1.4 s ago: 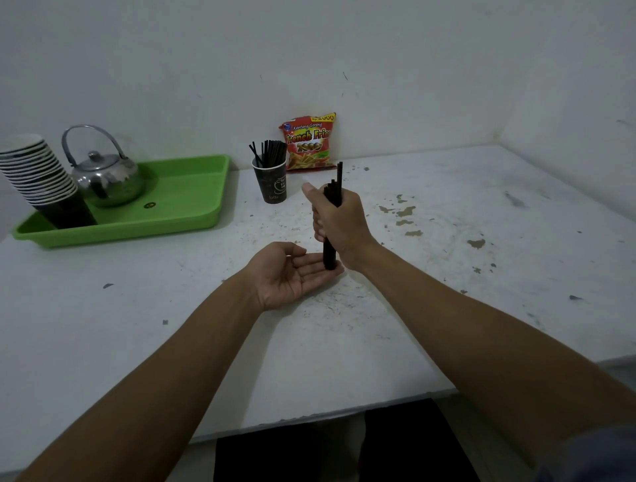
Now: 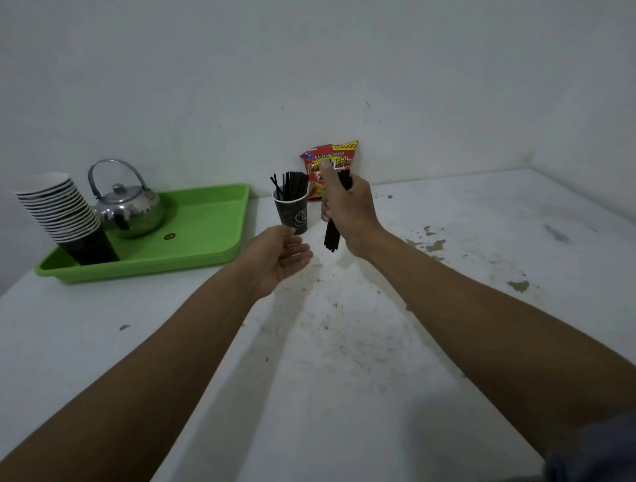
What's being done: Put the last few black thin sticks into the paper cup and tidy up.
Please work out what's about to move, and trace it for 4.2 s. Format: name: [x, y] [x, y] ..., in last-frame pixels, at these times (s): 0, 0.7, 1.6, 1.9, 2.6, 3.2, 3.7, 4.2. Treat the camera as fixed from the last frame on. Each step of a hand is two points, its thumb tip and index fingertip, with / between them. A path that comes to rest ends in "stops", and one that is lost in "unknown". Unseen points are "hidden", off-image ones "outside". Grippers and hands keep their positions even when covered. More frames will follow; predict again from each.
bundle of thin black sticks: [338, 211] [303, 164] hidden hidden hidden hidden hidden hidden
left hand: [295, 234]/[305, 244] [305, 216]/[292, 199] [312, 212]/[289, 197] [311, 212]/[288, 196] [293, 202]/[273, 174] [283, 188]/[277, 181] [278, 190]/[271, 184] [267, 194]/[281, 184]
right hand: [323, 162]/[332, 195] [299, 123]/[302, 150] [298, 150]/[292, 147] [288, 166]/[283, 177] [309, 171]/[303, 163] [299, 190]/[297, 175] [303, 196]/[309, 173] [281, 207]/[294, 183]

